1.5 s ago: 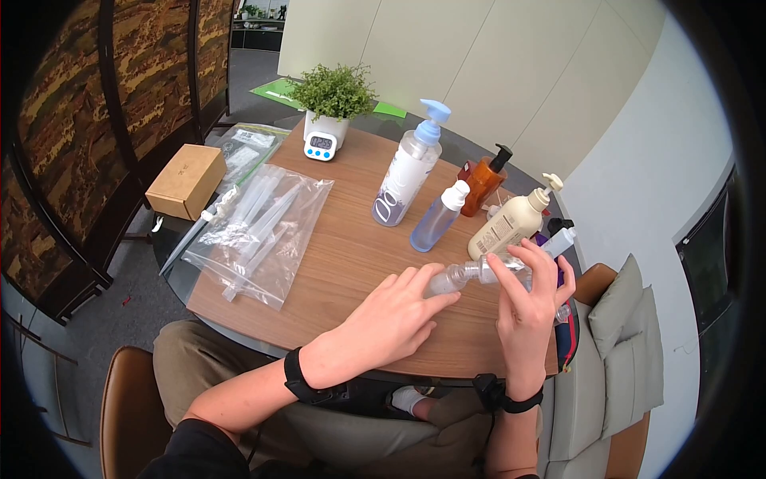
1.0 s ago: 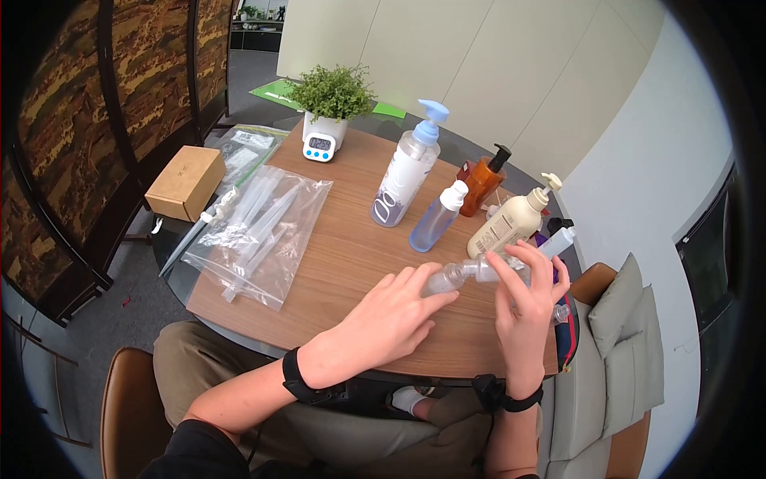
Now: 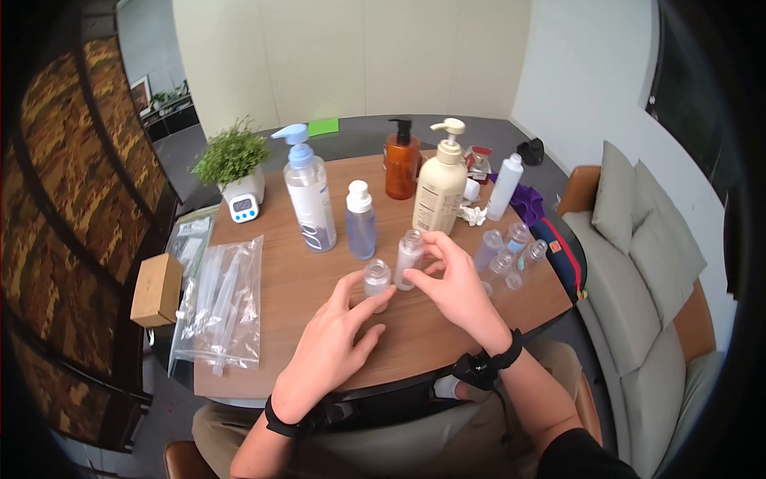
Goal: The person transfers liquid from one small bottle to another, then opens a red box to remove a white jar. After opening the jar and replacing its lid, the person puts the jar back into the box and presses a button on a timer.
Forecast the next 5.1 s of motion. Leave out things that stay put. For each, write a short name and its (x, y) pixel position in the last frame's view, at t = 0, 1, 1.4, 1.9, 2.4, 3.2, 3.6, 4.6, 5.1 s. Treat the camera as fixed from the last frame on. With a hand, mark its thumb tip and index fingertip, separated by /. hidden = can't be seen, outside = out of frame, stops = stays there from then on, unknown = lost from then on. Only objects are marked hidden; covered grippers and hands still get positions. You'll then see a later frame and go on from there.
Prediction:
small slim clear bottle: (409, 260) (388, 273) (388, 273) (388, 273) (388, 273) (358, 295) stops
small clear bottle: (377, 284) (345, 275) (372, 279) (415, 249) (435, 234) (400, 271) (397, 270) (397, 264) (397, 263)
left hand: (379, 333)/(394, 292) (344, 317)/(357, 284) (368, 323)/(384, 288) (358, 311)/(379, 295) (393, 319)/(406, 277) (361, 339)/(374, 299) stops
right hand: (408, 270)/(416, 238) (409, 283)/(411, 266) (381, 308)/(382, 267) (411, 268)/(416, 241) (430, 250)/(440, 228) (396, 290)/(401, 262) (397, 287)/(396, 259) (412, 279)/(395, 249) (416, 278)/(396, 248)

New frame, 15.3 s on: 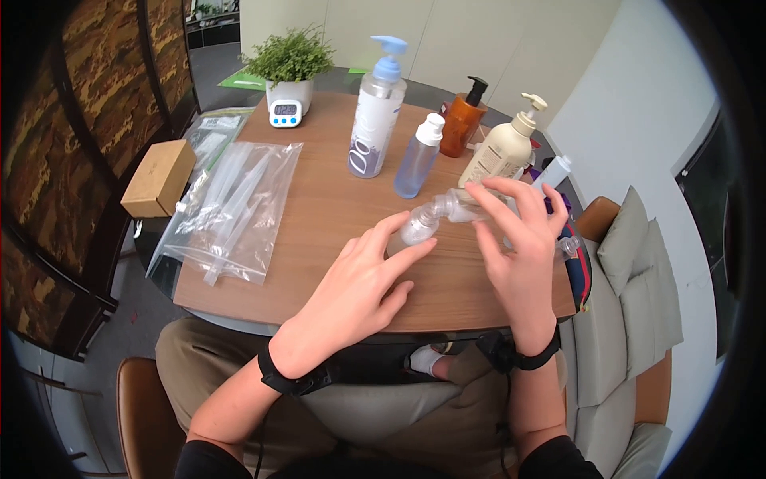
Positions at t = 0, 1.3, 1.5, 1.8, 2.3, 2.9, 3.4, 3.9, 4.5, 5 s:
small slim clear bottle: (414, 230) (420, 234) (419, 235) (421, 238) (432, 248) (426, 246) (428, 246) (427, 243) (452, 209) (416, 224)
small clear bottle: (473, 206) (463, 218) (450, 218) (435, 217) (437, 212) (437, 212) (437, 212) (437, 212) (437, 212) (404, 229)
left hand: (403, 288)/(434, 244) (404, 288)/(434, 244) (402, 287)/(432, 246) (407, 290)/(432, 251) (413, 295)/(440, 260) (399, 273)/(394, 267) (408, 267)/(386, 267) (382, 243)/(389, 231) (394, 256)/(396, 249) (393, 276)/(407, 240)
right hand: (486, 223)/(472, 191) (446, 225)/(457, 199) (437, 227)/(445, 200) (432, 231)/(434, 198) (446, 244)/(449, 219) (436, 270)/(441, 236) (442, 262)/(442, 233) (420, 268)/(429, 240) (445, 226)/(453, 214) (416, 241)/(421, 215)

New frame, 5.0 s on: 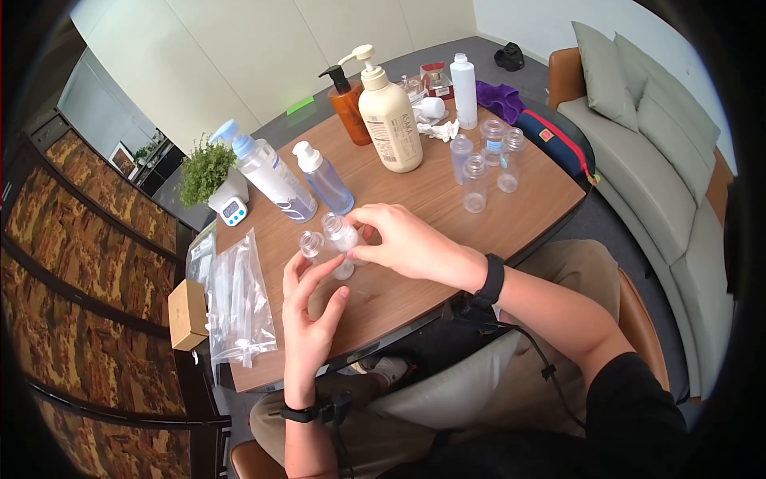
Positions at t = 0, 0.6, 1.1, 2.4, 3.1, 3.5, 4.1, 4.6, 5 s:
small slim clear bottle: (345, 238) (356, 202) (349, 212) (346, 214) stops
right hand: (352, 252)/(348, 226) (365, 219)/(351, 195) (362, 227)/(335, 201) (371, 220)/(329, 200) (372, 218)/(329, 200) (373, 216)/(328, 200) (372, 216)/(326, 200) stops

